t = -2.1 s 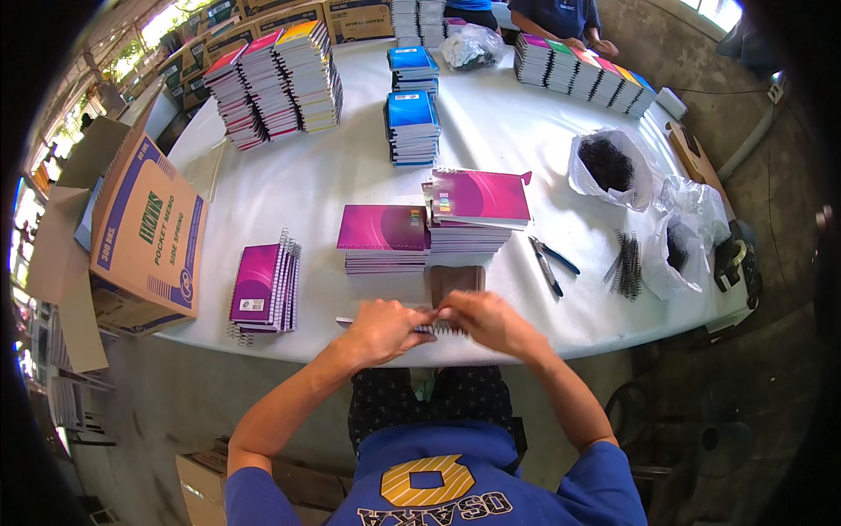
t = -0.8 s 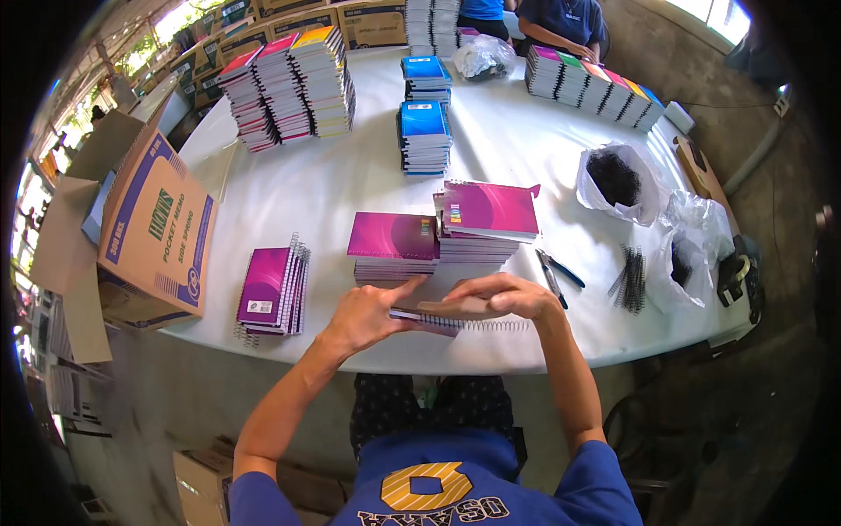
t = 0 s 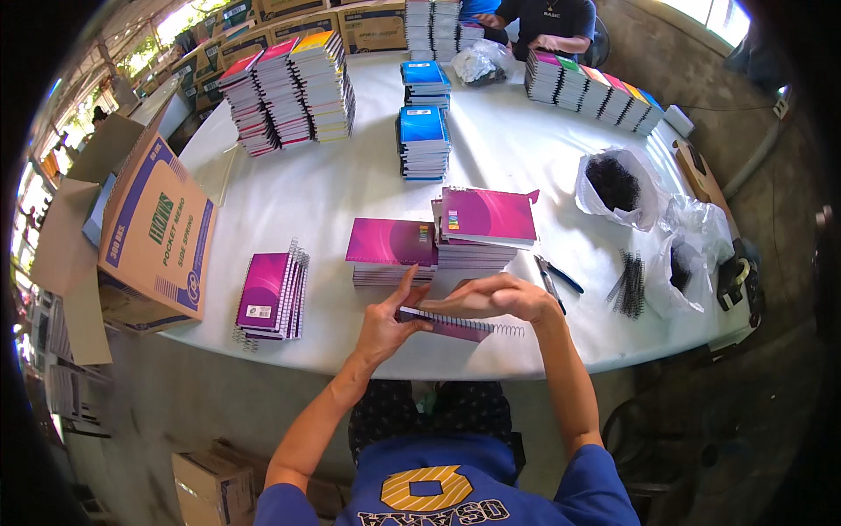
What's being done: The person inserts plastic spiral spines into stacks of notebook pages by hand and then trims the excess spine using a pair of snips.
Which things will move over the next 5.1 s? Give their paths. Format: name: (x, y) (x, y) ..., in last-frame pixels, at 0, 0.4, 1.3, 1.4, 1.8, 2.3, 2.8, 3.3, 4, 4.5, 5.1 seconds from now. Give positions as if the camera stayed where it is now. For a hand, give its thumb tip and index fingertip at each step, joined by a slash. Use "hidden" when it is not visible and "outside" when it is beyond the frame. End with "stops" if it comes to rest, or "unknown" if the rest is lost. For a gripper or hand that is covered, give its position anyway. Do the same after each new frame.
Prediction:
purple pocket notebook: (444, 325) (446, 327) (416, 310) (416, 308) (422, 312) (419, 307) (305, 272) (255, 286) (268, 290) stops
purple pocket notebook: (392, 242) (392, 242) (392, 242) (392, 242) (392, 242) (392, 242) (392, 242) (392, 242) (390, 241) (364, 270) (404, 317)
black spiral coil: (461, 322) (455, 321) (423, 310) (421, 311) (430, 312) (428, 310) (316, 274) (251, 281) (293, 287) stops
brown rubbing pad: (463, 305) (456, 301) (498, 303) stops
blue-handled snips: (555, 279) (555, 279) (540, 304) (541, 307) (474, 355) (451, 365) (549, 292) (564, 292) stops
left hand: (435, 331)/(414, 264) (433, 330)/(411, 265) (421, 338)/(406, 298) (421, 336)/(404, 297) (430, 337)/(415, 298) (425, 333)/(411, 298) (319, 302)/(302, 260) (221, 309)/(231, 263) (264, 283)/(257, 260) (361, 280)/(353, 257) (397, 325)/(428, 264)
right hand: (493, 304)/(452, 299) (460, 302)/(449, 298) (557, 300)/(556, 270) (554, 307)/(550, 279) (466, 379)/(471, 335) (447, 379)/(447, 343) (546, 302)/(550, 285) (354, 314)/(356, 253) (400, 268)/(392, 243) (385, 316)/(370, 286) (569, 262)/(570, 250)

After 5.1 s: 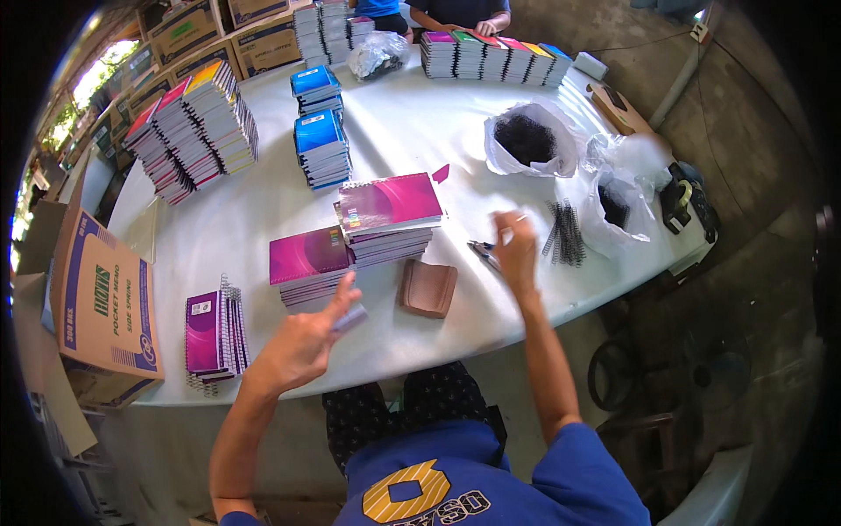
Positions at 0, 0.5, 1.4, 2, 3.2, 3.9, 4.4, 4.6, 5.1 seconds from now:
purple pocket notebook: (335, 323) (346, 343) (339, 343) (341, 343) (350, 344) (343, 343) (359, 332) (368, 333) (375, 329)
black spiral coil: hidden hidden (406, 326) (420, 307) (415, 329) (389, 335) (390, 320) stops
brown rubbing pad: (428, 288) (428, 288) (428, 288) (428, 288) (390, 315) (381, 314) (382, 304) (381, 304) (373, 311)
left hand: (334, 333)/(345, 267) (350, 343)/(363, 306) (377, 340)/(371, 305) (376, 341)/(378, 307) (375, 350)/(357, 297) (359, 345)/(341, 287) (363, 338)/(314, 283) stops
right hand: (497, 229)/(494, 216) (562, 210)/(560, 205) (399, 339)/(395, 333) (399, 332)/(395, 318) (402, 323)/(381, 316) (387, 318)/(378, 312) (391, 303)/(372, 308) (397, 288)/(369, 297) (379, 308)/(368, 310)

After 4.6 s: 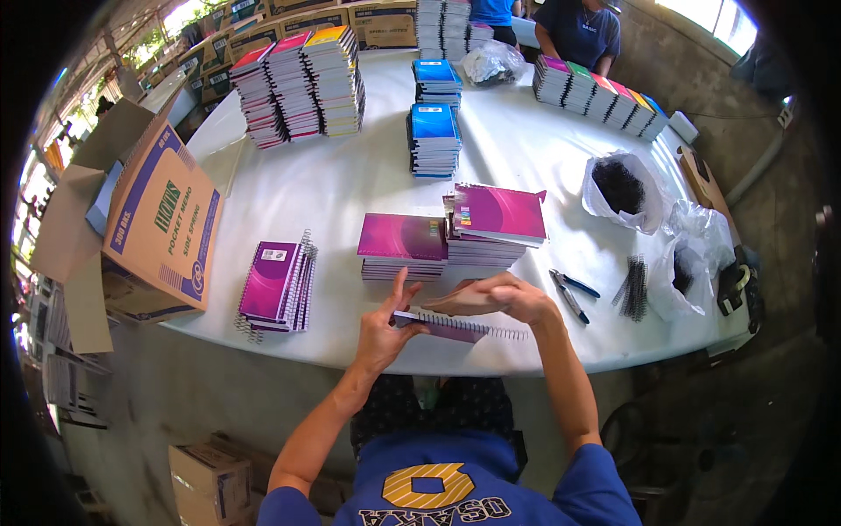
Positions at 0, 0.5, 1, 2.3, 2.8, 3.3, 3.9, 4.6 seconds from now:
purple pocket notebook: (439, 326) (444, 325) (436, 322) (426, 308) (422, 295) (419, 294) (300, 245) (267, 274)
black spiral coil: (461, 325) (457, 323) (443, 312) (427, 300) (427, 294) (424, 295) (318, 242) (291, 270)
brown rubbing pad: (465, 302) (452, 308) (489, 294) stops
blue-handled snips: (570, 291) (570, 291) (570, 291) (575, 288) (452, 344) (443, 346) (518, 301) (567, 278)
left hand: (433, 330)/(404, 265) (430, 329)/(401, 267) (420, 323)/(422, 303) (413, 319)/(410, 286) (402, 324)/(417, 274) (389, 329)/(410, 271) (299, 287)/(310, 242) (388, 241)/(364, 236)
right hand: (486, 292)/(451, 293) (461, 306)/(443, 305) (558, 388)/(539, 390) (570, 301)/(586, 273) (448, 366)/(454, 329) (439, 365)/(445, 329) (517, 310)/(518, 295) (563, 298)/(571, 282)

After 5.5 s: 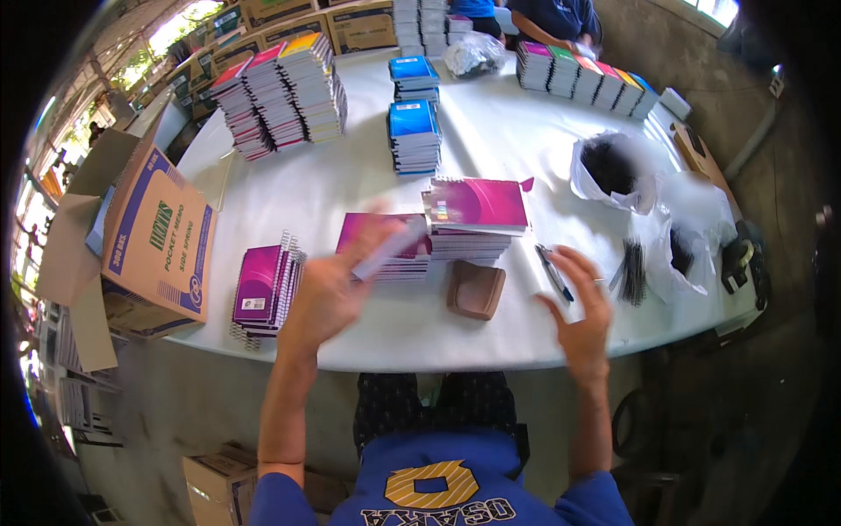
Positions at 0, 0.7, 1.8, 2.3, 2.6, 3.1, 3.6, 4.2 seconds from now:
purple pocket notebook: (389, 249) (432, 339) (421, 341) (411, 326) stops
black spiral coil: hidden hidden (603, 239) (485, 321) (487, 319) (501, 311) (500, 319) (497, 321)
left hand: (369, 272)/(378, 208) (418, 342)/(387, 288) (462, 347)/(464, 300) (451, 335)/(453, 300) (452, 335)/(451, 295) (450, 331)/(449, 294) (459, 332)/(472, 291) (460, 337)/(468, 299)
right hand: (539, 292)/(552, 259) (441, 341)/(450, 325) (603, 239)/(600, 234) (477, 328)/(471, 315) (473, 325)/(467, 313) (475, 322)/(464, 309) (472, 324)/(470, 305) (478, 333)/(475, 322)

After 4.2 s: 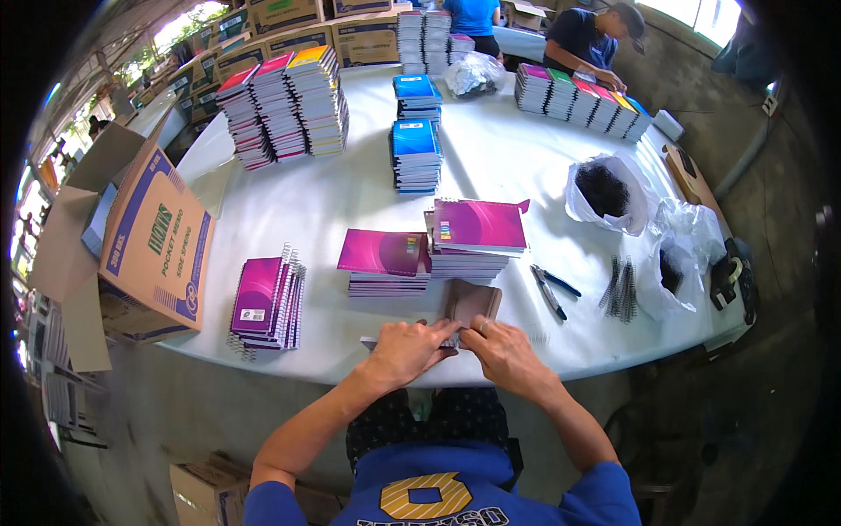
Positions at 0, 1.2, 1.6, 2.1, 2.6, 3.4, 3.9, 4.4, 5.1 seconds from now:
purple pocket notebook: (410, 343) (422, 349) (423, 345) (422, 342) (421, 335) (432, 333) (431, 334) (428, 328) (413, 310)
black spiral coil: (489, 339) (471, 345) (468, 350) (461, 347) (444, 331) (442, 328) (438, 330) (431, 312) (419, 311)
brown rubbing pad: (473, 302) (461, 337) (450, 333) (440, 328) (448, 314) (432, 314) (469, 306) (477, 311) (477, 311)
blue-handled snips: (552, 288) (552, 288) (552, 288) (552, 288) (552, 288) (552, 288) (552, 288) (549, 279) (439, 371)
left hand: (453, 355)/(461, 319) (442, 362)/(438, 299) (437, 362)/(428, 294) (421, 355)/(421, 296) (419, 343)/(380, 271) (415, 336)/(384, 277) (408, 339)/(419, 308) (415, 334)/(419, 307) (401, 336)/(401, 294)
right hand: (470, 351)/(468, 341) (488, 342)/(461, 328) (470, 349)/(445, 329) (463, 341)/(435, 323) (450, 329)/(435, 318) (439, 315)/(428, 311) (479, 333)/(472, 303) (544, 299)/(545, 275) (442, 376)/(427, 359)

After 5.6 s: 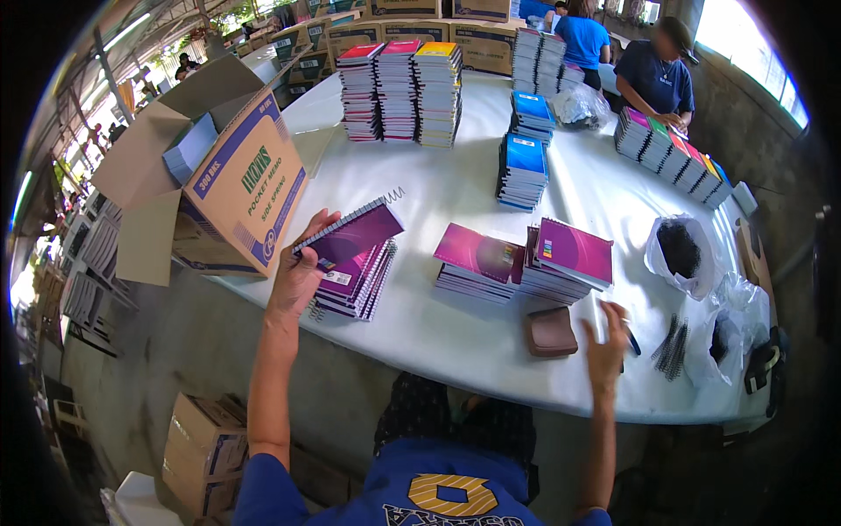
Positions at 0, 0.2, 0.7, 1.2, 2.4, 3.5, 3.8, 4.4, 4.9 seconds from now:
purple pocket notebook: (352, 237) (362, 253) (342, 258) stops
purple pocket notebook: (476, 252) (476, 252) (475, 252) (457, 268) (475, 346) (483, 341) (482, 339) (482, 340) (486, 348)
black spiral coil: (350, 218) (352, 239) (367, 261) stops
black spiral coil: hidden hidden hidden hidden (609, 329) (543, 356) (546, 348) (553, 362) (541, 370)
left hand: (316, 252)/(332, 213) (304, 245)/(337, 204) (327, 247)/(318, 219) (466, 291)/(454, 263) (504, 357)/(521, 325) (508, 358)/(526, 322) (510, 358)/(525, 323) (509, 356)/(533, 329) (505, 366)/(528, 321)
right hand: (580, 326)/(598, 301) (404, 295)/(420, 242) (463, 274)/(459, 251) (460, 337)/(468, 300) (592, 335)/(599, 320) (533, 357)/(530, 347) (540, 346)/(538, 337) (532, 359)/(535, 349) (534, 353)/(550, 325)

